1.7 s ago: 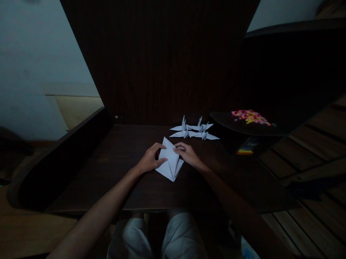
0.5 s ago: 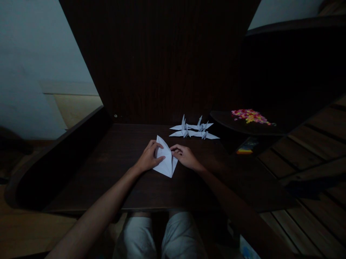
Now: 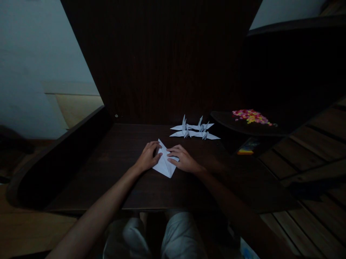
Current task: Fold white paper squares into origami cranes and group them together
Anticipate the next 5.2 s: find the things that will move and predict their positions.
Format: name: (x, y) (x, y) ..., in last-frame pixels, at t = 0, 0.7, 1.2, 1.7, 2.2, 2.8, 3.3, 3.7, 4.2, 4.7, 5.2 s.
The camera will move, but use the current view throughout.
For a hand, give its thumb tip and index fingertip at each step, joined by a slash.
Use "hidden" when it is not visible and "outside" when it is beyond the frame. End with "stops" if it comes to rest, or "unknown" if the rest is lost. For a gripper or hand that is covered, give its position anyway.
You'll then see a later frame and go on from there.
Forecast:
white folded origami paper: (165, 160) (166, 160) (165, 163) (162, 162) (163, 162) (165, 160) (165, 157) (164, 155) (164, 143) (164, 154) (166, 160)
left hand: (161, 154)/(162, 148) (165, 159)/(164, 153) (165, 158)/(165, 156) (163, 156)/(159, 153) (160, 156)/(164, 155) (165, 162)/(170, 159) (165, 160)/(169, 157) (167, 165)/(169, 152) (161, 149)/(164, 145) (165, 151)/(167, 148) (167, 156)/(168, 155)
right hand: (169, 160)/(166, 157) (170, 156)/(169, 148) (172, 157)/(170, 156) (171, 165)/(168, 164) (170, 163)/(167, 164) (167, 158)/(166, 155) (172, 161)/(167, 156) (173, 155)/(168, 154) (176, 151)/(177, 136) (171, 151)/(171, 148) (171, 155)/(171, 151)

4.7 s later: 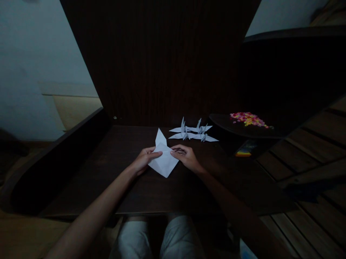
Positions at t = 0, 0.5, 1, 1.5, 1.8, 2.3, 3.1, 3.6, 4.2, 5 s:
white folded origami paper: (163, 156) (165, 163) (162, 162) (165, 164) (165, 164) (166, 165) (165, 165) (165, 165) (165, 164) (166, 162)
left hand: (164, 153)/(166, 151) (166, 158)/(167, 157) (164, 156)/(165, 154) (160, 156)/(160, 149) (160, 160)/(164, 160) (160, 179)/(163, 161) (158, 180)/(163, 161) (158, 180)/(163, 162) (160, 176)/(163, 163) (161, 160)/(163, 156)
right hand: (170, 153)/(170, 150) (170, 158)/(170, 153) (171, 161)/(166, 156) (171, 160)/(166, 157) (170, 161)/(166, 160) (174, 180)/(168, 165) (174, 177)/(168, 166) (175, 174)/(169, 166) (176, 169)/(170, 168) (171, 158)/(171, 159)

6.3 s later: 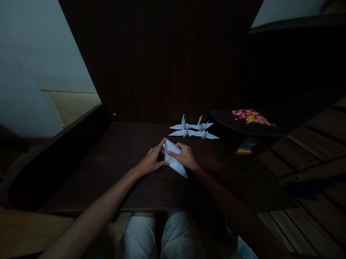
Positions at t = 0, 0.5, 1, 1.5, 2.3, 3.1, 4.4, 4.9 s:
white folded origami paper: (174, 158) (173, 159) (171, 158) (166, 157) stops
left hand: (169, 164)/(166, 140) (168, 158)/(164, 139) (165, 159)/(160, 136) (162, 156)/(165, 151) (164, 162)/(166, 155) (161, 157)/(165, 152) (165, 168)/(164, 165) (164, 162)/(165, 161)
right hand: (169, 151)/(173, 151) (170, 149)/(175, 152) (174, 145)/(175, 148) (173, 150)/(172, 149) (171, 155)/(169, 152) (167, 158)/(164, 153) (170, 169)/(165, 163) (170, 161)/(166, 158)

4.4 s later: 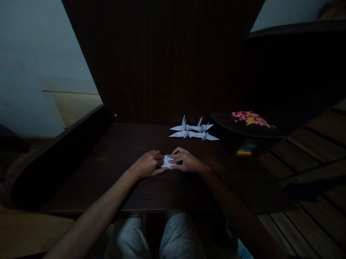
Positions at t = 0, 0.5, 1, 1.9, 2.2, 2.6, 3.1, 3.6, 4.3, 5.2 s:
white folded origami paper: (167, 161) (167, 160) (164, 160) (163, 157) (166, 156) (166, 154) (167, 153) (167, 154) (166, 156) (166, 152)
left hand: (165, 169)/(165, 166) (165, 162)/(166, 162) (163, 158)/(165, 155) (164, 153)/(162, 150) (166, 154)/(163, 147) (168, 153)/(166, 151) (165, 151)/(162, 142) (165, 152)/(161, 146) (165, 150)/(160, 147) (166, 150)/(164, 147)
right hand: (171, 170)/(166, 164) (171, 162)/(166, 159) (168, 156)/(173, 155) (166, 157)/(171, 148) (169, 153)/(176, 140) (169, 153)/(172, 142) (170, 152)/(174, 142) (171, 152)/(173, 146) (171, 150)/(175, 148) (169, 151)/(173, 146)

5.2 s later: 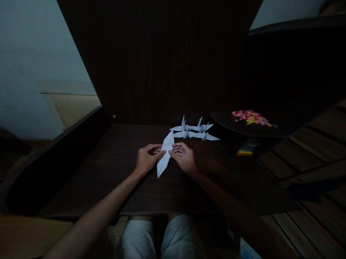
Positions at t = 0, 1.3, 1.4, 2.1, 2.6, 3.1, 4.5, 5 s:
white folded origami paper: (165, 153) (167, 151) (167, 151) (167, 152) (165, 153) (168, 164) (165, 160) (164, 157)
left hand: (166, 152)/(163, 148) (168, 153)/(167, 152) (167, 151)/(166, 151) (167, 152)/(165, 149) (167, 153)/(164, 150) (171, 162)/(168, 153) (169, 158)/(169, 156) (164, 149)/(159, 141)
right hand: (169, 152)/(173, 147) (169, 153)/(167, 146) (170, 152)/(172, 141) (170, 151)/(169, 151) (169, 151)/(171, 146) (170, 150)/(173, 155) (168, 154)/(171, 146) (168, 155)/(168, 153)

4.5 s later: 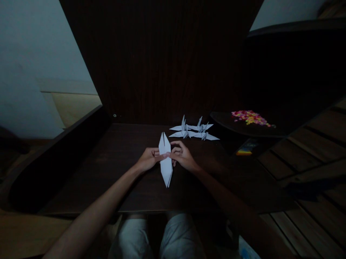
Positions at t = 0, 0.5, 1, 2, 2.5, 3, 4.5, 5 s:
white folded origami paper: (165, 159) (164, 156) (167, 154) (168, 155) (168, 149) (168, 147) (169, 141) (170, 149)
left hand: (169, 157)/(169, 155) (164, 148)/(159, 140) (163, 154)/(164, 144) (166, 151)/(160, 146) (168, 156)/(167, 143) (167, 153)/(169, 148) (165, 150)/(166, 144) (167, 152)/(168, 143)
right hand: (168, 153)/(171, 145) (168, 154)/(168, 152) (172, 155)/(171, 148) (171, 150)/(174, 145) (171, 152)/(171, 144) (172, 151)/(170, 148) (171, 150)/(173, 148) (170, 151)/(172, 150)

